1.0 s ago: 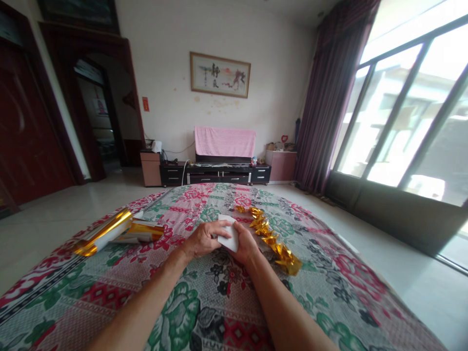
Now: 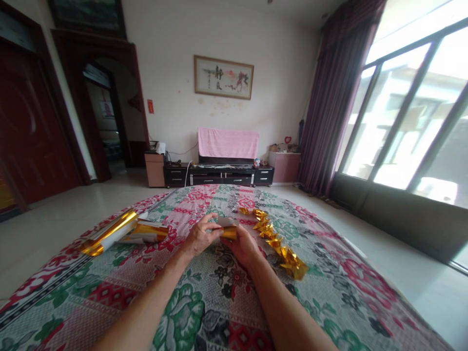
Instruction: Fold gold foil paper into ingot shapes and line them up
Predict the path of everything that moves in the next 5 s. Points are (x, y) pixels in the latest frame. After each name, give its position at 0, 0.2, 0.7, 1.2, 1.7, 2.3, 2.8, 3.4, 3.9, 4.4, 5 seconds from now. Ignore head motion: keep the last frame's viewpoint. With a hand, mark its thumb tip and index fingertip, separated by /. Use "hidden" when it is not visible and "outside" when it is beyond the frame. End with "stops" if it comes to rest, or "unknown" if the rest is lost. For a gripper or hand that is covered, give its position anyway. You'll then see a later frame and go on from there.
small gold foil sheet with white backing: (227, 230) (227, 233) (223, 232) (222, 233) (223, 233) (220, 234) (220, 238) (221, 240) stops
left hand: (221, 231)/(223, 230) (222, 232)/(225, 229) (220, 230)/(220, 219) (218, 226)/(219, 229) (218, 227)/(219, 230) (216, 228)/(216, 231) (216, 230)/(216, 233) (214, 233)/(215, 236) stops
right hand: (232, 226)/(228, 221) (231, 225)/(225, 223) (228, 228)/(227, 223) (229, 227)/(226, 226) (231, 225)/(229, 225) (230, 227)/(227, 226) (233, 229)/(229, 229) (233, 232)/(229, 233) (231, 235)/(228, 238) stops

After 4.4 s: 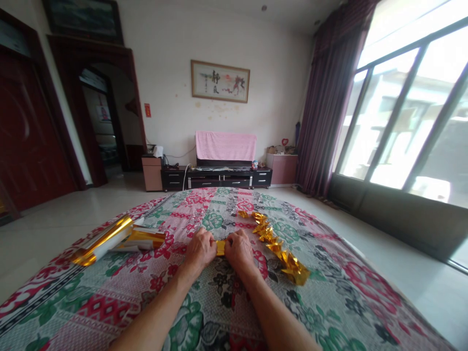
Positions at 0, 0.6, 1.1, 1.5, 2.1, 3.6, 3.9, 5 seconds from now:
left hand: (211, 241)/(213, 243) (212, 241)/(214, 245) (217, 244)/(214, 245) (217, 248)/(214, 246) (213, 253)/(214, 246) (208, 255)/(214, 248) (206, 253)/(217, 237) (213, 234)/(209, 217)
right hand: (230, 241)/(227, 243) (230, 240)/(226, 244) (227, 244)/(227, 244) (225, 246)/(226, 245) (225, 250)/(226, 246) (229, 252)/(226, 243) (227, 252)/(228, 241) (222, 240)/(222, 226)

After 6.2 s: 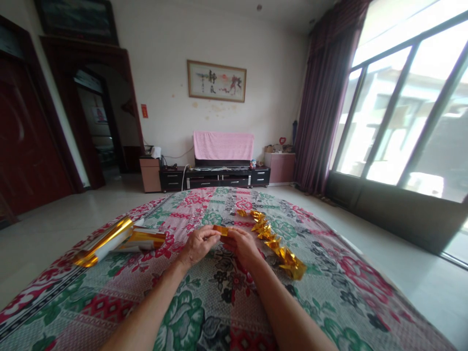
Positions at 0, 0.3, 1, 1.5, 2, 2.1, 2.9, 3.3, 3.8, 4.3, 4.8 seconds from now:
left hand: (219, 237)/(222, 236) (217, 235)/(219, 230) (216, 233)/(217, 223) (216, 233)/(216, 223) (216, 232)/(217, 222) (217, 232)/(216, 221) (214, 232)/(215, 233) stops

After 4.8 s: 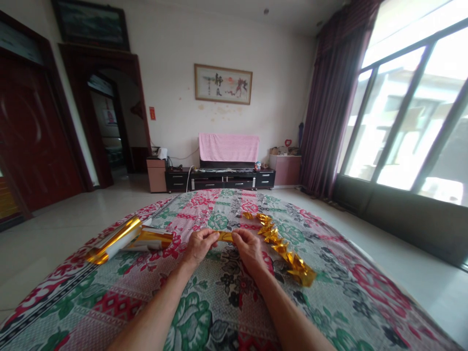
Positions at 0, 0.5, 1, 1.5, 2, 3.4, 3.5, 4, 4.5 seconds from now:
small gold foil sheet with white backing: (225, 237) (223, 245) (225, 247) (226, 237) (228, 235) (225, 247) stops
left hand: (218, 233)/(219, 236) (215, 240)/(216, 244) (215, 241)/(216, 245) (217, 235)/(218, 237) (219, 234)/(220, 235) (216, 243)/(217, 240) (217, 243)/(218, 242) (218, 244)/(218, 245) (217, 243)/(217, 246)
right hand: (234, 234)/(231, 234) (234, 241)/(231, 244) (233, 242)/(232, 246) (233, 240)/(232, 234) (236, 235)/(231, 235) (234, 241)/(230, 246) (234, 241)/(230, 246) (230, 245)/(231, 247) (236, 244)/(230, 247)

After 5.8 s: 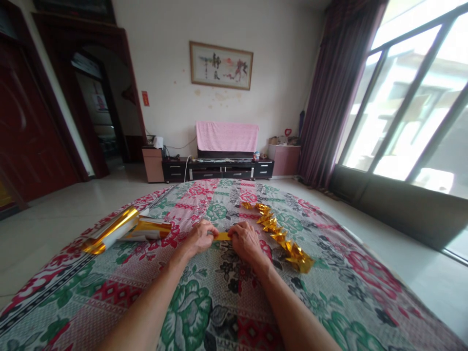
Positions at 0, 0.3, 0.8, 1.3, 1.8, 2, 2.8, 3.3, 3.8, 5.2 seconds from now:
small gold foil sheet with white backing: (223, 236) (225, 235) (224, 236) (224, 235) (225, 226) (224, 227) (221, 234) (227, 219) (222, 219) (226, 228)
left hand: (209, 236)/(217, 236) (220, 234)/(217, 234) (214, 235)/(218, 233) (215, 232)/(219, 232) (214, 228)/(218, 228) (213, 230)/(217, 231) (212, 238)/(218, 234) (225, 223)/(224, 221) (224, 222)/(224, 225) (224, 228)/(225, 221)
right hand: (235, 234)/(230, 235) (235, 234)/(230, 235) (235, 235)/(231, 232) (235, 233)/(231, 230) (235, 229)/(232, 230) (233, 233)/(231, 233) (232, 240)/(228, 239) (237, 226)/(232, 224) (229, 230)/(225, 230) (236, 226)/(233, 227)

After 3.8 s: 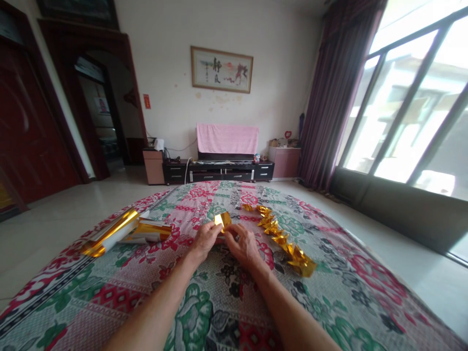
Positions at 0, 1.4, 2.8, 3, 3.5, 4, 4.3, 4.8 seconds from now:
small gold foil sheet with white backing: (222, 221) (227, 230) (228, 233) (228, 235) (232, 234) stops
left hand: (224, 224)/(225, 227) (224, 230)/(226, 223) (226, 229)/(230, 225) (225, 229)/(231, 226) (227, 230)/(235, 227) stops
right hand: (230, 232)/(226, 232) (237, 228)/(234, 229) (233, 228)/(229, 232) (234, 228)/(229, 231) (236, 226)/(230, 226) stops

